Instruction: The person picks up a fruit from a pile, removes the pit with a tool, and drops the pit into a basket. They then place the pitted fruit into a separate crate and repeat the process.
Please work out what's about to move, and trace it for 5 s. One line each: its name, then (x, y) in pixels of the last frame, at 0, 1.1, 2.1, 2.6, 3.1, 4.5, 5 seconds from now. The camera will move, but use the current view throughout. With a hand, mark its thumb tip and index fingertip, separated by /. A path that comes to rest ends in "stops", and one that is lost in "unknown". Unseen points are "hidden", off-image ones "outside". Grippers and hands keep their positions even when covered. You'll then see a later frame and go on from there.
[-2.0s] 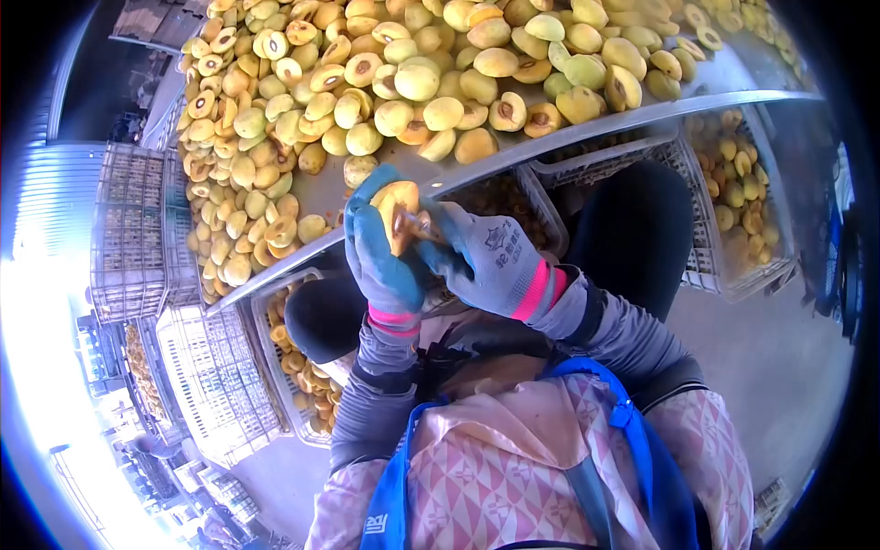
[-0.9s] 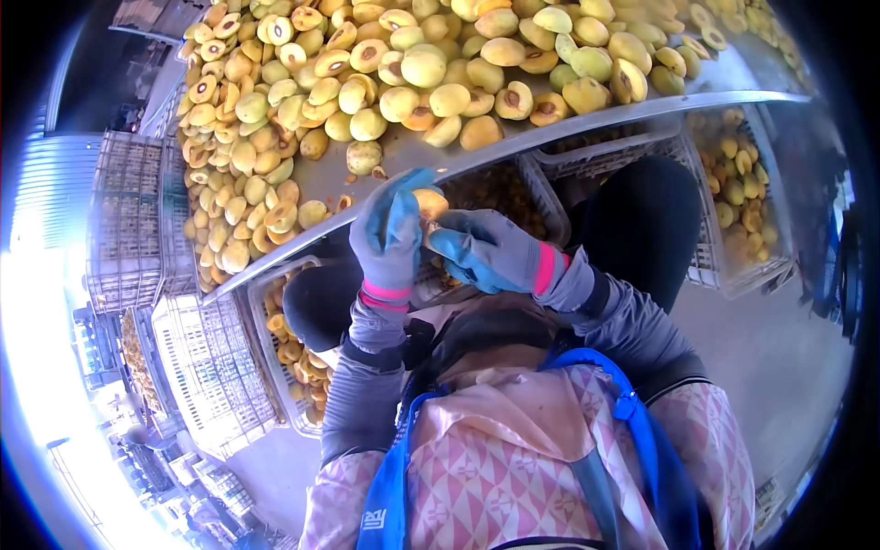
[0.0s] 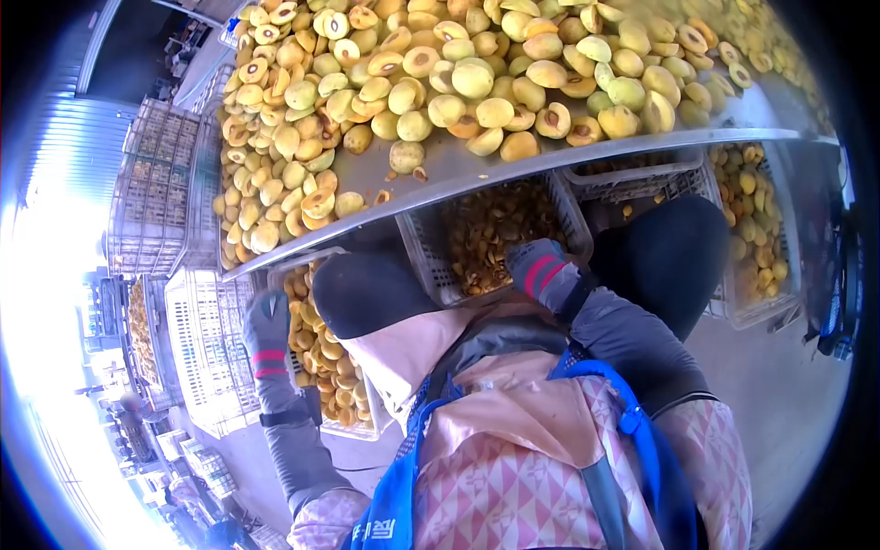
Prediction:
metal pitting tool with wooden handle: hidden (462, 196) (465, 213) (472, 219) (475, 232) (455, 258) (472, 237)
yellow peach half: (406, 157) (435, 187) (440, 213) (449, 199) (463, 209) (445, 231) hidden
left hand: (277, 290)/(271, 285) (458, 188)/(434, 146) (434, 197)/(429, 181) (443, 191)/(439, 160) (455, 195)/(457, 179) (414, 210)/(433, 197) (289, 328)/(284, 328)
right hand: (512, 262)/(509, 244) (466, 222)/(476, 187) (470, 243)/(477, 200) (467, 242)/(477, 211) (473, 249)/(470, 245) (471, 249)/(459, 269) (513, 289)/(517, 273)

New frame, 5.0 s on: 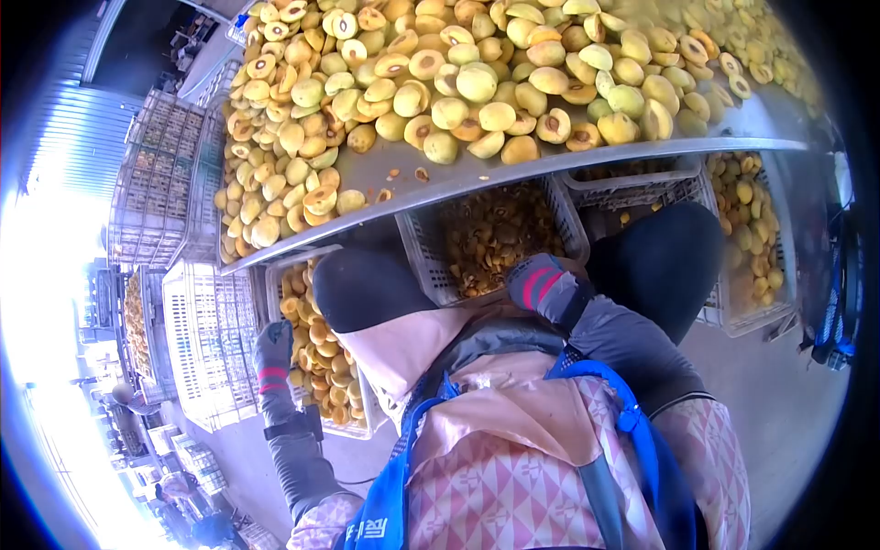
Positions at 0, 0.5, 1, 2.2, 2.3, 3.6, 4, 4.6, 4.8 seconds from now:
metal pitting tool with wooden handle: (472, 235) (485, 222) (467, 192) (468, 229) (473, 227) (483, 226) (474, 194) (473, 180) (471, 186)
yellow peach half: (440, 147) (415, 125) (442, 184) (465, 204) (470, 203) hidden hidden hidden hidden
yellow peach half: (418, 132) (418, 132) (418, 132) (418, 132) (418, 132) (418, 127) (418, 162) (448, 170) (456, 171)
left hand: (286, 324)/(281, 324) (455, 148)/(431, 131) (464, 193)/(447, 152) (444, 187)/(454, 177) (451, 185)/(461, 174) (418, 128)/(397, 104) (420, 161)/(408, 150) (471, 183)/(448, 135) (453, 166)/(437, 141)
right hand: (509, 291)/(514, 276) (489, 237)/(503, 220) (470, 218)/(482, 183) (467, 243)/(469, 245) (478, 233)/(479, 255) (492, 241)/(503, 228) (477, 210)/(483, 199) (471, 207)/(485, 167) (475, 220)/(489, 166)

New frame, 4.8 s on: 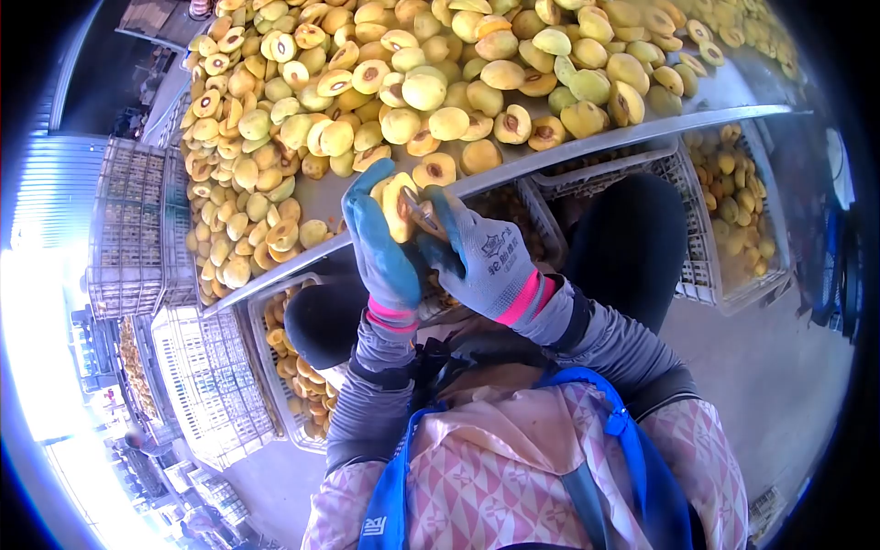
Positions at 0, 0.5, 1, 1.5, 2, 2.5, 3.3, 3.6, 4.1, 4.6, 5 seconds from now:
metal pitting tool with wooden handle: (422, 214) (424, 226) (426, 238) (426, 244) (434, 261) (424, 280) (445, 251) (435, 219) (425, 202) (427, 215) (428, 232)
yellow peach half: (399, 206) (396, 211) (401, 219) (412, 224) (430, 230) (375, 255) hidden hidden hidden hidden hidden
yellow peach half: (371, 157) (371, 157) (371, 157) (371, 157) (371, 157) (371, 157) (378, 156) (391, 171) (392, 195) (407, 199) (412, 212)
peach pit with yellow flesh: (404, 206) (407, 215) (410, 224) (412, 234) (408, 256) (405, 277) hidden hidden hidden hidden hidden
peach pit with yellow flesh: hidden hidden hidden hidden hidden hidden hidden (386, 170) (391, 196) (408, 204) (407, 219)
left hand: (398, 198)/(380, 169) (401, 221)/(378, 178) (384, 225)/(380, 191) (417, 214)/(401, 187) (411, 225)/(416, 198) (336, 231)/(377, 223) (376, 147)/(353, 147) (397, 172)/(385, 164) (434, 203)/(388, 158) (413, 202)/(392, 169) (412, 207)/(397, 175)
right hand: (431, 250)/(439, 190) (423, 262)/(433, 200) (435, 272)/(434, 208) (432, 274)/(436, 237) (446, 284)/(431, 275) (435, 288)/(430, 290) (454, 268)/(463, 246) (443, 239)/(451, 203) (425, 236)/(437, 192) (436, 248)/(442, 190) (430, 257)/(438, 220)

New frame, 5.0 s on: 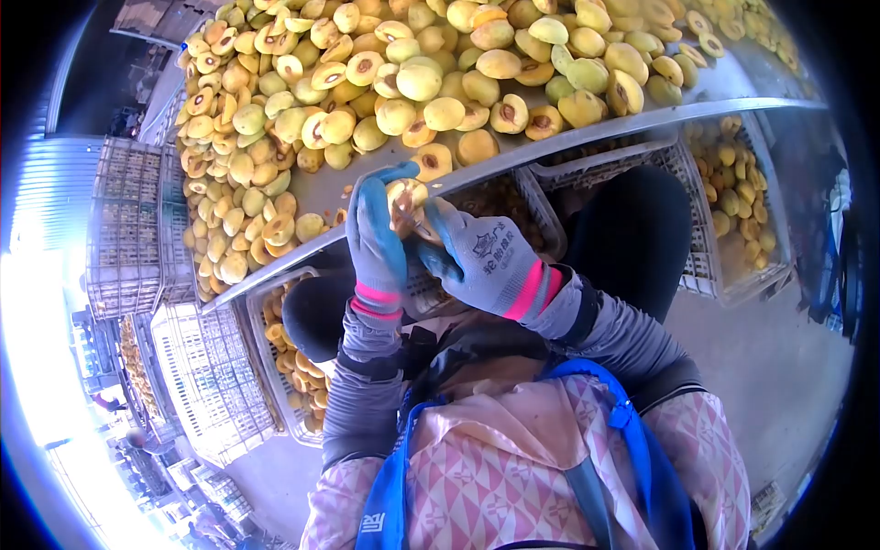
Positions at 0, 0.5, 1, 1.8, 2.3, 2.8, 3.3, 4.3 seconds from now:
metal pitting tool with wooden handle: (422, 224) (422, 235) (421, 241) (427, 249) (426, 271) (422, 253) (418, 237) (409, 202)
yellow peach half: (406, 203) (409, 209) (416, 215) (424, 227) (412, 253) (346, 275) hidden hidden
yellow peach half: (337, 125) (337, 125) (337, 125) (337, 125) (337, 125) (337, 125) (337, 125) (380, 198)
peach pit with yellow flesh: (401, 210) hidden hidden hidden hidden (431, 219) hidden hidden
left hand: (406, 198)/(391, 167) (380, 190)/(395, 180) (396, 205)/(398, 187) (415, 218)/(423, 198) (384, 222)/(415, 214) (309, 242)/(354, 235) (261, 333)/(256, 338) (389, 188)/(387, 166)
right hand: (425, 250)/(432, 212) (423, 253)/(426, 213) (425, 267)/(417, 257) (424, 260)/(421, 250) (429, 269)/(429, 281) (425, 257)/(425, 264) (480, 292)/(482, 277) (415, 231)/(424, 195)

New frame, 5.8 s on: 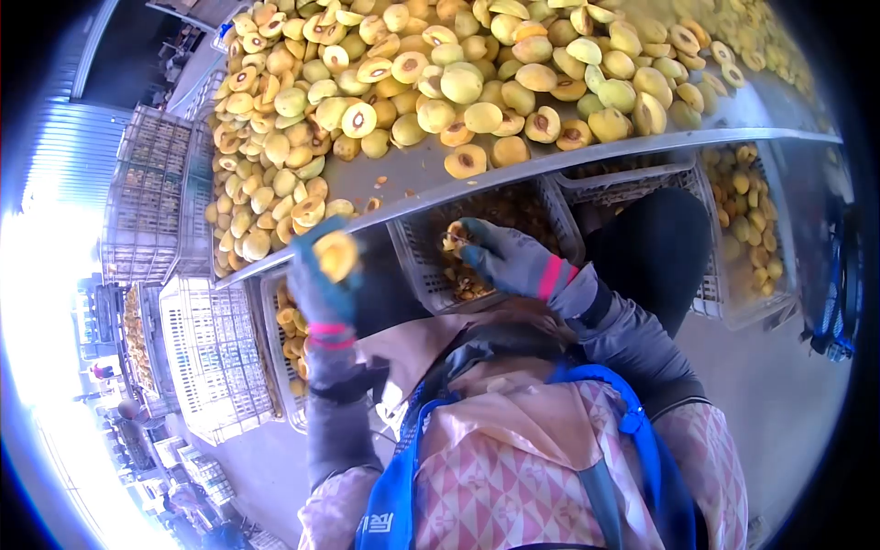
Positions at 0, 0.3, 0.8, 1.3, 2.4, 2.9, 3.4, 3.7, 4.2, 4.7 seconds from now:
metal pitting tool with wooden handle: (465, 242) (463, 234) (461, 222) (451, 194) (453, 216) (455, 228) (482, 247) (477, 236) (464, 208) (458, 190)
yellow peach half: (359, 120) (359, 120) (353, 137) (420, 187) (442, 187) (452, 199) (283, 297) hidden hidden hidden
yellow peach half: (408, 129) (408, 129) (408, 129) (408, 129) (408, 129) (408, 129) (408, 129) (408, 129) (400, 139) (433, 180)
peach pit with yellow flesh: hidden hidden hidden hidden hidden hidden hidden hidden (403, 139) (435, 180)
left hand: (307, 241)/(324, 227) (269, 270)/(263, 258) (360, 139)/(352, 116) (442, 195)/(430, 163) (422, 177)/(427, 162) (445, 194)/(438, 171) (297, 286)/(276, 272) (306, 218)/(293, 198) (403, 130)/(408, 120) (445, 172)/(432, 138)
right hand: (470, 246)/(461, 235) (506, 275)/(501, 261) (466, 240)/(476, 218) (448, 220)/(459, 187) (452, 240)/(462, 210) (456, 235)/(446, 238) (491, 263)/(488, 248) (496, 271)/(498, 259) (470, 231)/(475, 199) (459, 218)/(470, 179)

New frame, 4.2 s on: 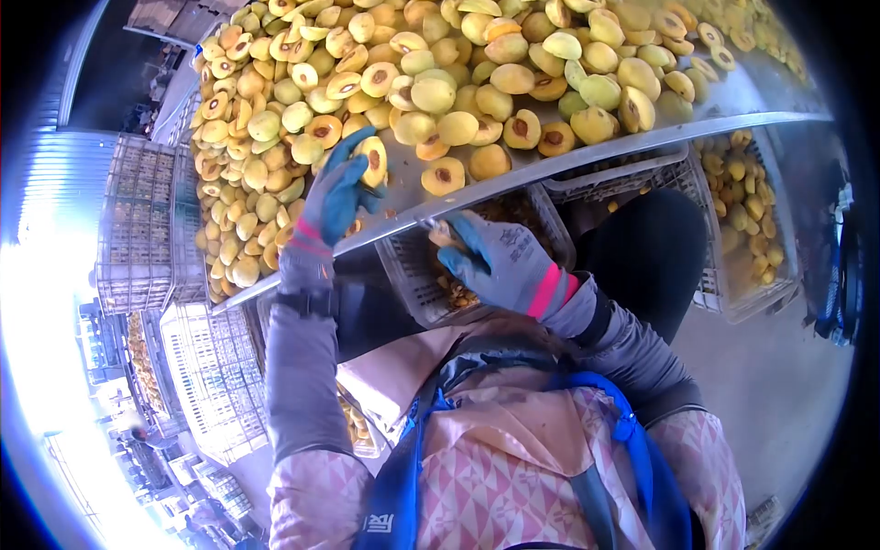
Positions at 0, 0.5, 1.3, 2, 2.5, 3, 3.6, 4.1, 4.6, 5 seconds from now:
metal pitting tool with wooden handle: (440, 232) (429, 219) (429, 241) (434, 245) (436, 252) (439, 253) (438, 267) (443, 258) (445, 265) hidden
yellow peach half: (371, 161) (401, 212) (413, 229) (420, 225) (424, 230) (428, 228) (433, 233) (431, 225) (379, 244) (255, 362)
peach pit with yellow flesh: (374, 161) (402, 213) (409, 233) (418, 234) (422, 238) (425, 238) (430, 242) (429, 249) (428, 257) hidden
left hand: (372, 153)/(379, 138) (410, 205)/(395, 168) (419, 211)/(414, 190) (416, 213)/(411, 194) (418, 221)/(414, 197) (425, 226)/(399, 197) (422, 227)/(411, 199) (415, 210)/(422, 195) (333, 230)/(370, 213) (227, 361)/(245, 341)
right hand: (448, 256)/(451, 221) (431, 249)/(441, 206) (438, 266)/(442, 228) (436, 272)/(444, 233) (440, 275)/(449, 243) (440, 277)/(454, 247) (443, 285)/(445, 249) (445, 276)/(452, 245) (450, 271)/(435, 259) (502, 288)/(495, 274)

